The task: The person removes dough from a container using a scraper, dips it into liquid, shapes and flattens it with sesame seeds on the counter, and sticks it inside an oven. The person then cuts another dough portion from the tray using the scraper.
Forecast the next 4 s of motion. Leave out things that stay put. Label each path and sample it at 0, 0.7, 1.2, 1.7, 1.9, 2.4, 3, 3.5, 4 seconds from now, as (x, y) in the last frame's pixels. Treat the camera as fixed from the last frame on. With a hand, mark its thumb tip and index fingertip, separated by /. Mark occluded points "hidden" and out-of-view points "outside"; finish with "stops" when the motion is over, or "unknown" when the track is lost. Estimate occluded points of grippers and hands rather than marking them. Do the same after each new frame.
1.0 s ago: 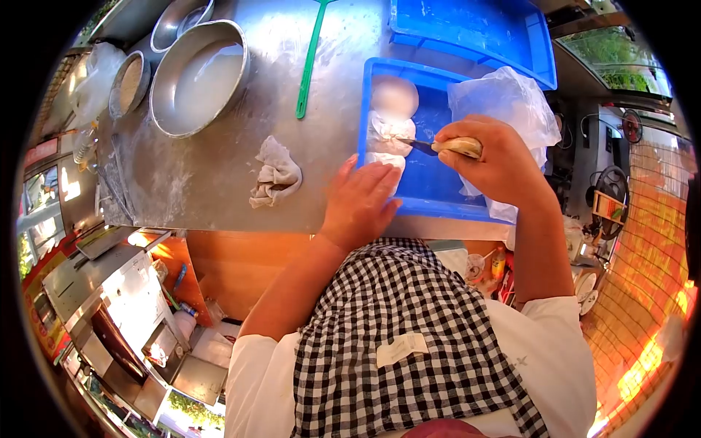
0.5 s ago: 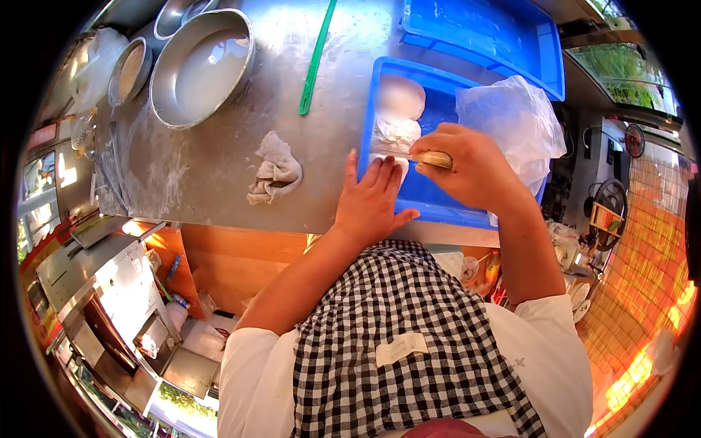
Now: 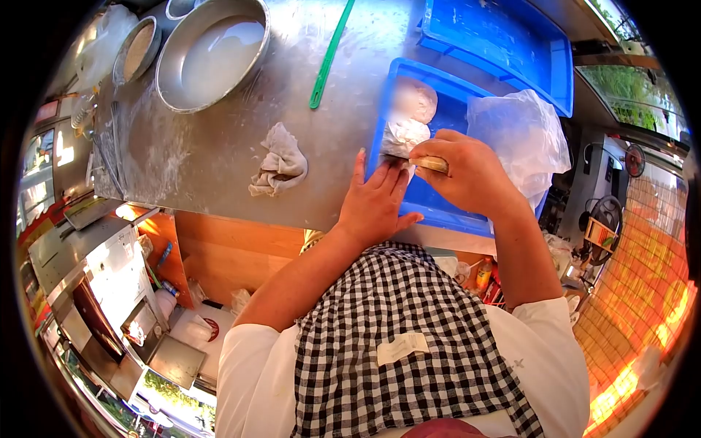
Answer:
metal scraper with wooden handle: (416, 162) (406, 154) (413, 156) (424, 156) (457, 165) (453, 197) (438, 198) (431, 176) (293, 72)
white dough portion: (399, 170) (399, 170) (399, 170) (401, 173) (398, 172) (401, 172) (412, 177) (376, 125) (220, 82)
left hand: (418, 215)/(407, 169) (417, 213)/(408, 169) (416, 213)/(405, 174) (418, 215)/(406, 180) (417, 214)/(404, 180) (417, 214)/(408, 179) (416, 213)/(419, 179) (394, 136)/(367, 100) (192, 63)/(222, 53)
right hand: (425, 170)/(417, 156) (409, 162)/(404, 150) (420, 162)/(411, 150) (431, 159)/(427, 149) (466, 162)/(464, 158) (477, 203)/(475, 198) (464, 201)/(455, 198) (452, 189)/(449, 178) (339, 74)/(343, 73)

